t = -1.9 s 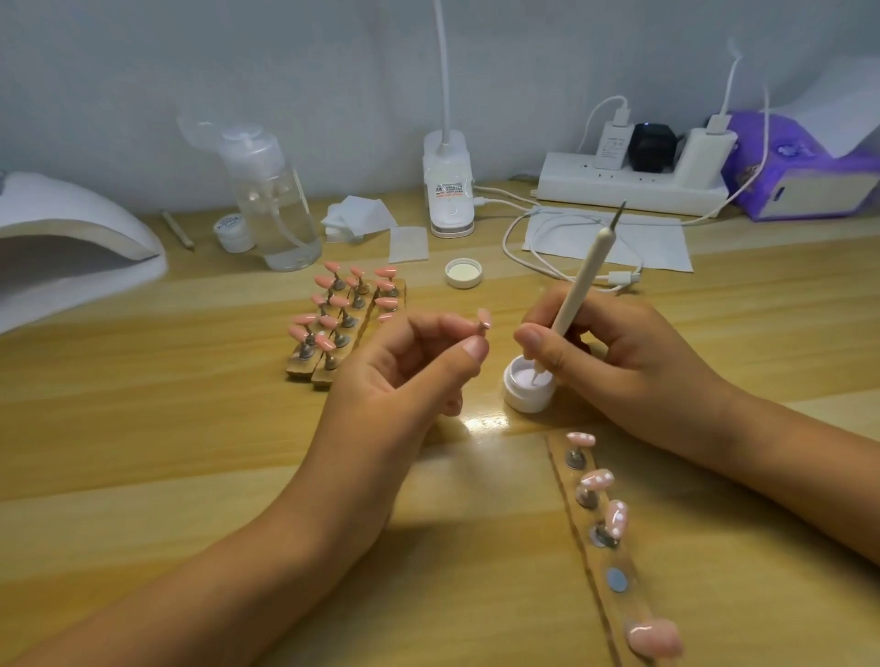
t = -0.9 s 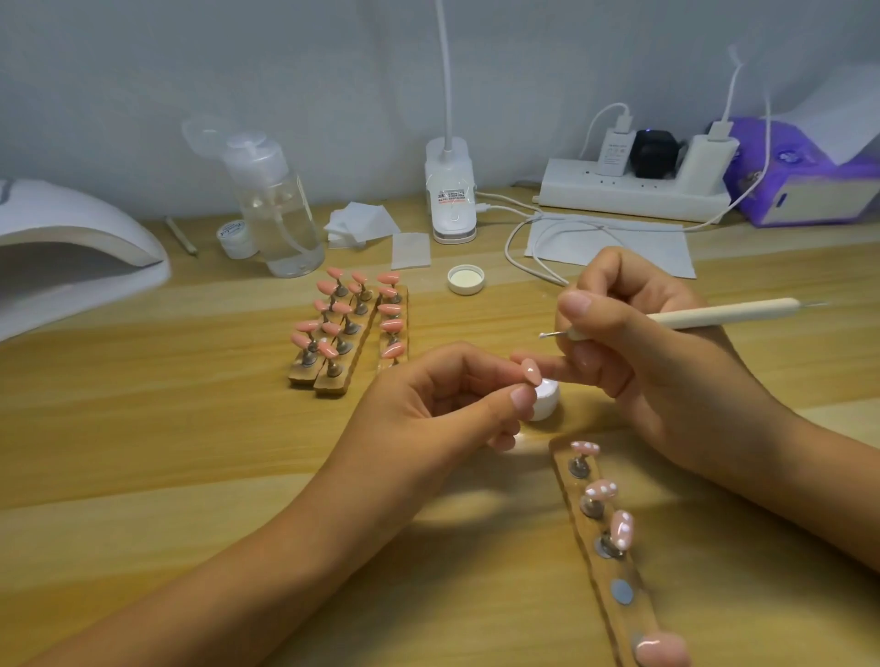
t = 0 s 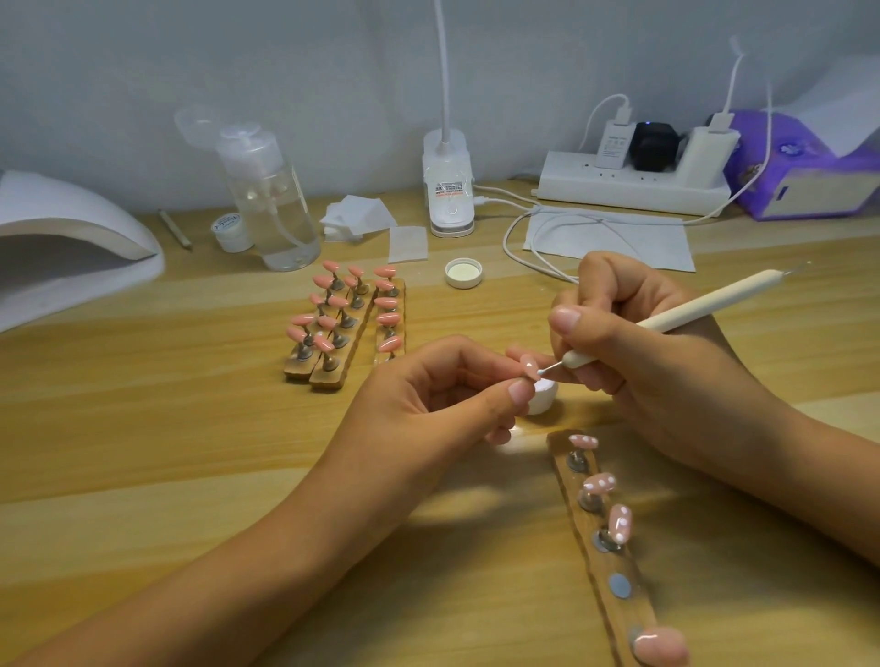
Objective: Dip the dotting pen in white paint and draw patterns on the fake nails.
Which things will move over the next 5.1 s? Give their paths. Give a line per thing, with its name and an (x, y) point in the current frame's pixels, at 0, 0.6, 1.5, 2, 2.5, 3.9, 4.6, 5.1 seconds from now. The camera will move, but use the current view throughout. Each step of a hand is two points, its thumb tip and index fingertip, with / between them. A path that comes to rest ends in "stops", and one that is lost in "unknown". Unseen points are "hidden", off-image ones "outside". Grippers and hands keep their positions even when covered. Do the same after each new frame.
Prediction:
white dotting pen: (674, 318) (672, 318) (678, 306) (672, 312) (689, 317) (675, 326) (672, 325) (626, 245)
small pink fake nail on metal stand: (529, 367) (529, 367) (525, 364) (528, 368) (526, 364) (526, 367) (528, 369) (505, 342)
left hand: (533, 401)/(539, 393) (532, 398)/(536, 394) (531, 390)/(541, 376) (533, 392)/(541, 383) (531, 394)/(546, 372) (528, 396)/(543, 378) (528, 395)/(544, 380) (516, 374)/(520, 354)
right hand: (558, 317)/(603, 334) (556, 320)/(601, 334) (568, 297)/(609, 317) (546, 314)/(602, 323) (560, 303)/(586, 303) (551, 326)/(586, 338) (551, 318)/(588, 332) (554, 273)/(547, 283)

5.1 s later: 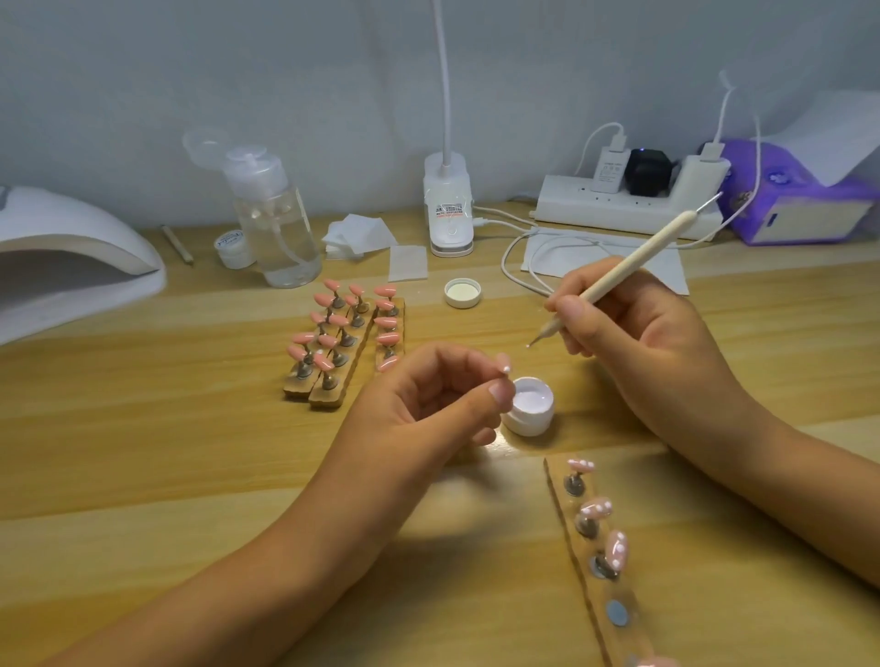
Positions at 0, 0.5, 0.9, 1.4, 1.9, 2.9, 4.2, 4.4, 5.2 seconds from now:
white dotting pen: (622, 272) (573, 305) (567, 305) (655, 283) (664, 325) (650, 336) (666, 341) (662, 342) (655, 347)
small pink fake nail on metal stand: (503, 366) (501, 365) (503, 366) (505, 371) (522, 384) stops
left hand: (514, 398)/(518, 378) (509, 390)/(511, 380) (508, 393)/(512, 376) (516, 398)/(514, 384) (527, 411)/(526, 399) (538, 421)/(525, 408) (527, 414)/(545, 393) (522, 416)/(542, 390) (523, 417)/(541, 398)
right hand: (552, 298)/(545, 307) (526, 347)/(523, 358) (523, 349)/(516, 357) (555, 301)/(592, 303) (573, 307)/(620, 334) (553, 330)/(605, 347) (563, 325)/(601, 346) (564, 330)/(598, 351) (556, 337)/(595, 352)

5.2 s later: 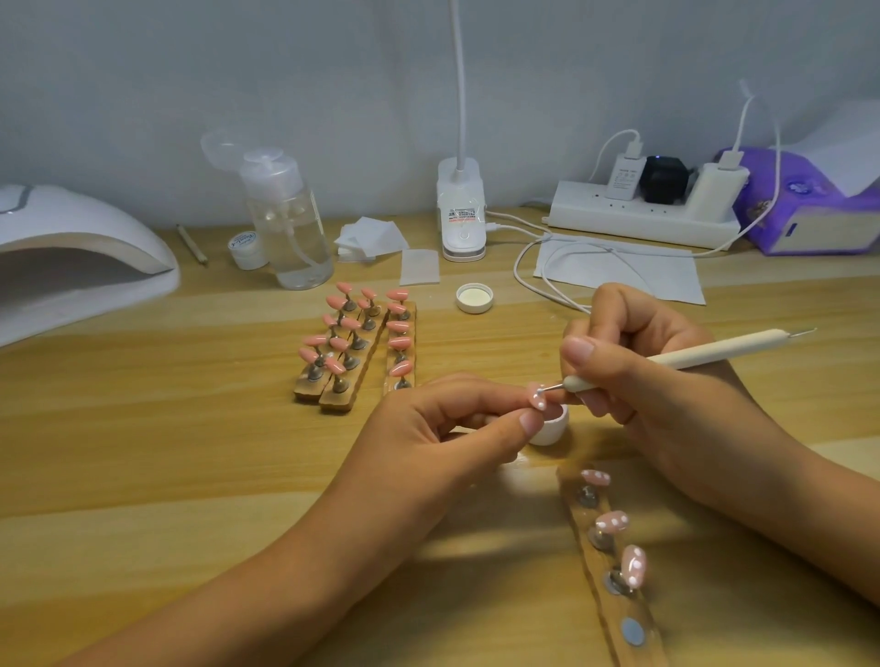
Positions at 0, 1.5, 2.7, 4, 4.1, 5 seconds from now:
white dotting pen: (678, 359) (639, 339) (689, 351) (680, 353) stops
small pink fake nail on metal stand: (538, 399) (523, 382) (538, 397) stops
left hand: (538, 427)/(556, 408) (533, 411)/(539, 396) (539, 425)/(555, 404) stops
right hand: (574, 346)/(614, 362) (545, 341)/(571, 366) (577, 335)/(626, 356) (581, 342)/(615, 358) stops

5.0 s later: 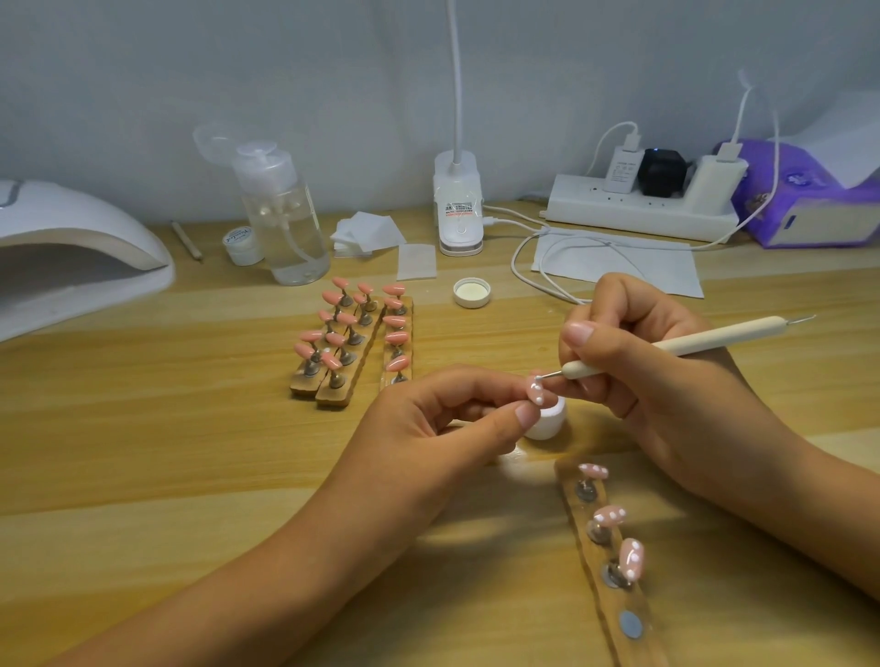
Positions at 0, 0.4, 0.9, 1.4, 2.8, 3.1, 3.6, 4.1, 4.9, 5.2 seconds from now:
white dotting pen: (675, 347) (674, 346) (678, 343) (674, 344) (623, 321) (691, 281) (693, 342) (679, 349) stops
right hand: (575, 335)/(610, 353) (574, 333)/(609, 352) (578, 330)/(619, 351) (564, 327)/(608, 351) (538, 339)/(550, 368) (594, 290)/(609, 293) (580, 322)/(617, 343) (566, 332)/(601, 353) stops

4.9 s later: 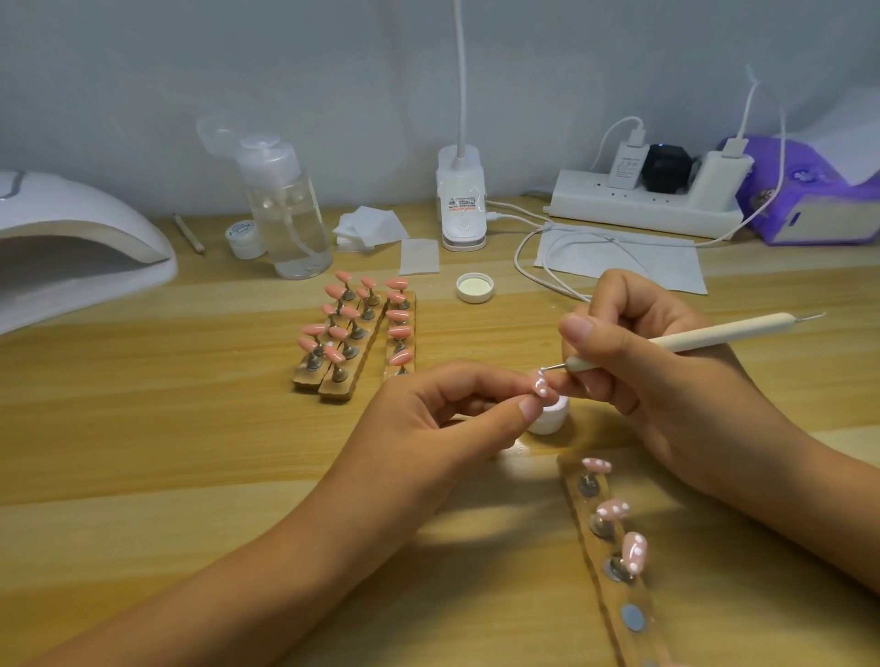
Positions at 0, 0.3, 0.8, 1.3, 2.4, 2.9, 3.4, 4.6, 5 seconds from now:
white dotting pen: (682, 341) (684, 340) (683, 345) (689, 330) (711, 302) hidden hidden (591, 317) (644, 272)
small pink fake nail on metal stand: (540, 385) (540, 384) (540, 384) (540, 384) (657, 614) (660, 642) stops
large pink fake nail on metal stand: hidden hidden outside outside outside outside hidden (471, 310) (504, 338)
left hand: (541, 411)/(556, 393) (544, 411)/(556, 397) (538, 415)/(553, 404) (544, 413)/(556, 393) (636, 601)/(600, 602) unknown
right hand: (573, 324)/(608, 345) (577, 324)/(608, 348) (572, 334)/(605, 349) (574, 308)/(619, 334) (612, 263)/(631, 297) unknown

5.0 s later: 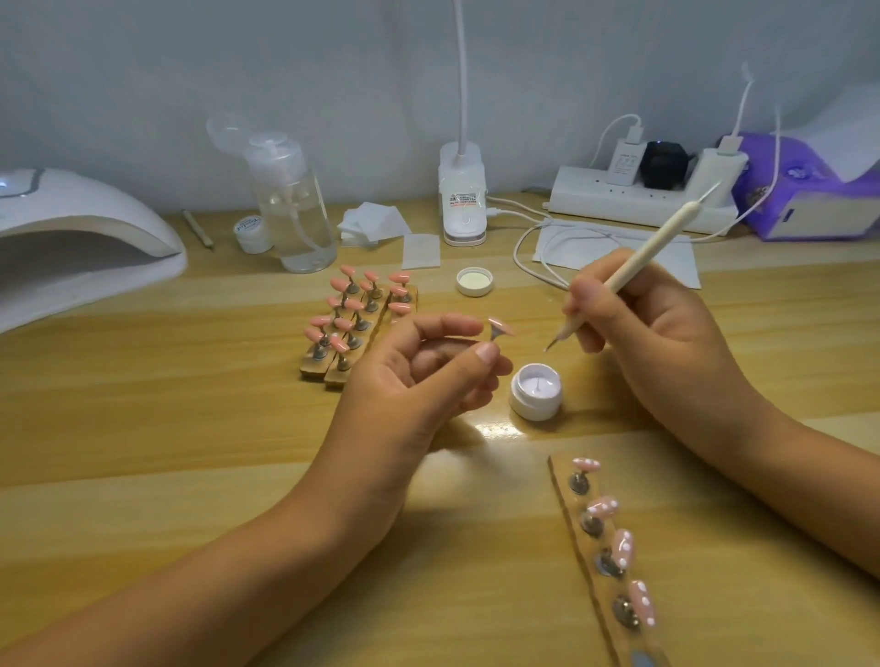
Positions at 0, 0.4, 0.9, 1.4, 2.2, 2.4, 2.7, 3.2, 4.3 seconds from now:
white dotting pen: (633, 267) (695, 310) (684, 318) (684, 321) (671, 325) stops
large pink fake nail on metal stand: (499, 329) (519, 348) (539, 372) (544, 377) (547, 387) stops
left hand: (489, 353)/(486, 334) (515, 361)/(539, 350) (544, 402)/(541, 385) (550, 402)/(554, 386) (560, 421)/(563, 410) stops
right hand: (575, 284)/(563, 304) (582, 292)/(619, 295) (578, 303)/(610, 315) (566, 313)/(614, 326) (558, 317)/(607, 334) (551, 322)/(602, 335) (553, 320)/(601, 337) stops

